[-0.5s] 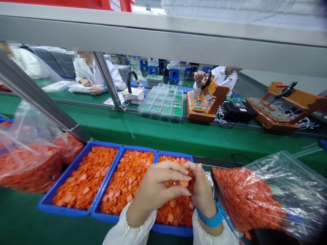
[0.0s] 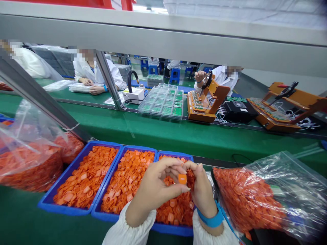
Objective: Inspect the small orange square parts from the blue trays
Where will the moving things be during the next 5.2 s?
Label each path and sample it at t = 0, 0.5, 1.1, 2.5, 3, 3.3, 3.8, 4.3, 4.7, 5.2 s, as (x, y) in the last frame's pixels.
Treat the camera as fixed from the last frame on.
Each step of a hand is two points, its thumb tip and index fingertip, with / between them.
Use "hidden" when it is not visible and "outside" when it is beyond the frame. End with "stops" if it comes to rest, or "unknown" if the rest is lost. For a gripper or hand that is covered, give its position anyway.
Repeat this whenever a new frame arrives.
small orange square part: hidden hidden hidden hidden (187, 171) (185, 170) (183, 169) (181, 168) (183, 170) (181, 173)
left hand: (190, 190)/(184, 165) (190, 188)/(188, 175) (192, 190)/(193, 188) (189, 189)/(196, 192) (185, 170)/(185, 179) (181, 165)/(179, 177) (179, 165)/(177, 176) (186, 171)/(184, 171) (185, 176)/(187, 172) (188, 181)/(187, 172)
right hand: (198, 163)/(181, 175) (201, 162)/(184, 174) (207, 161)/(189, 173) unknown

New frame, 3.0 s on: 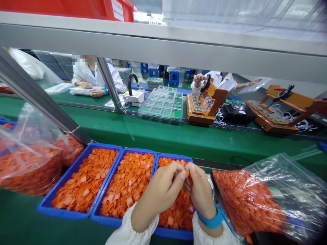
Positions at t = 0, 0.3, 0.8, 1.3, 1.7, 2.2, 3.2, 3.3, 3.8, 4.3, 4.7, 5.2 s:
handful of small orange square parts: (190, 181) hidden hidden hidden hidden hidden (195, 178) (195, 177) (197, 177) stops
small orange square part: (186, 173) (185, 172) (182, 171) (180, 170) (182, 172) (181, 175) hidden hidden hidden hidden hidden hidden
left hand: (184, 172)/(184, 181) (180, 167)/(179, 179) (178, 167)/(177, 178) (185, 173)/(183, 173) (184, 178)/(186, 174) (187, 182)/(186, 174) (189, 188)/(194, 182) (190, 190)/(195, 185) (192, 191)/(195, 185) (185, 186)/(191, 184) (191, 182)/(196, 180) (193, 195)/(188, 183)
right hand: (191, 164)/(187, 180) (183, 169)/(185, 185) (179, 170)/(177, 179) (182, 168)/(181, 180) (187, 167)/(185, 180) (183, 165)/(180, 166) (201, 159)/(200, 164) (200, 159)/(200, 164) (203, 160)/(203, 165) stops

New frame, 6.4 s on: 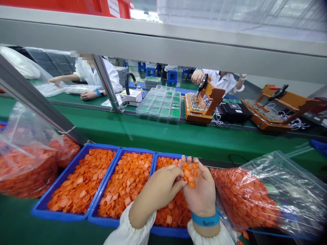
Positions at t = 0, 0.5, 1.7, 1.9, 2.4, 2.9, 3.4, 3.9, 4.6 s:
left hand: (184, 183)/(183, 184) (183, 185)/(183, 182) (183, 182)/(186, 178) (185, 182)/(187, 176) (189, 184)/(187, 181) (182, 179)/(187, 178) (186, 175)/(186, 181) (185, 181)/(185, 180) (181, 179)/(185, 181)
right hand: (198, 160)/(196, 161) (196, 160)/(194, 160) (199, 163)/(199, 162) (199, 162)/(198, 163) (196, 163)/(195, 164) (198, 163)/(196, 163) (200, 163)/(200, 164) (201, 163)/(203, 161) (199, 163)/(203, 161)

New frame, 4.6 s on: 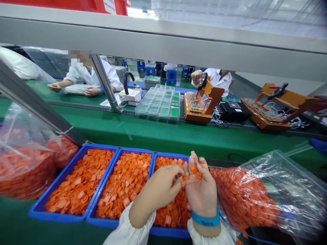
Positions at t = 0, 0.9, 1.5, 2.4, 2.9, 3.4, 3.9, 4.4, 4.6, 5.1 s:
right hand: (197, 163)/(202, 161) (191, 176)/(200, 165) (190, 173)/(199, 165) (191, 176)/(200, 165) (196, 168)/(201, 165) (191, 168)/(199, 162) (190, 174)/(199, 165) (189, 170)/(201, 162) (189, 171)/(200, 163) (194, 168)/(199, 167)

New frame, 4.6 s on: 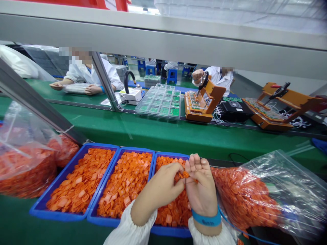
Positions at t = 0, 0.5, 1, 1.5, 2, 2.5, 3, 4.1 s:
handful of small orange square parts: (191, 176) (195, 179) (195, 179) (193, 179) (184, 181) (186, 179) (186, 180) hidden
right hand: (190, 171)/(201, 163) (195, 168)/(200, 167) (201, 168)/(202, 168) (198, 171)/(195, 172) (198, 175)/(187, 169) (210, 169)/(202, 173) (199, 169)/(196, 170) (207, 169)/(205, 171)

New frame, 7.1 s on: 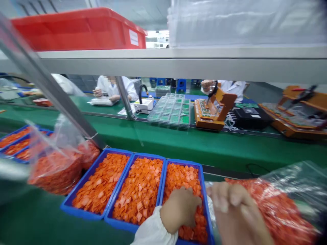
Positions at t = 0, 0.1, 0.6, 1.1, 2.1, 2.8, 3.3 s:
left hand: (193, 228)/(197, 209) (189, 219)/(194, 207) (186, 199)/(191, 204) unknown
right hand: (239, 206)/(228, 204) (213, 187)/(208, 191) (201, 185)/(199, 183) (199, 189)/(198, 184) (202, 184)/(196, 174) (208, 184)/(196, 174) (199, 194)/(191, 195)

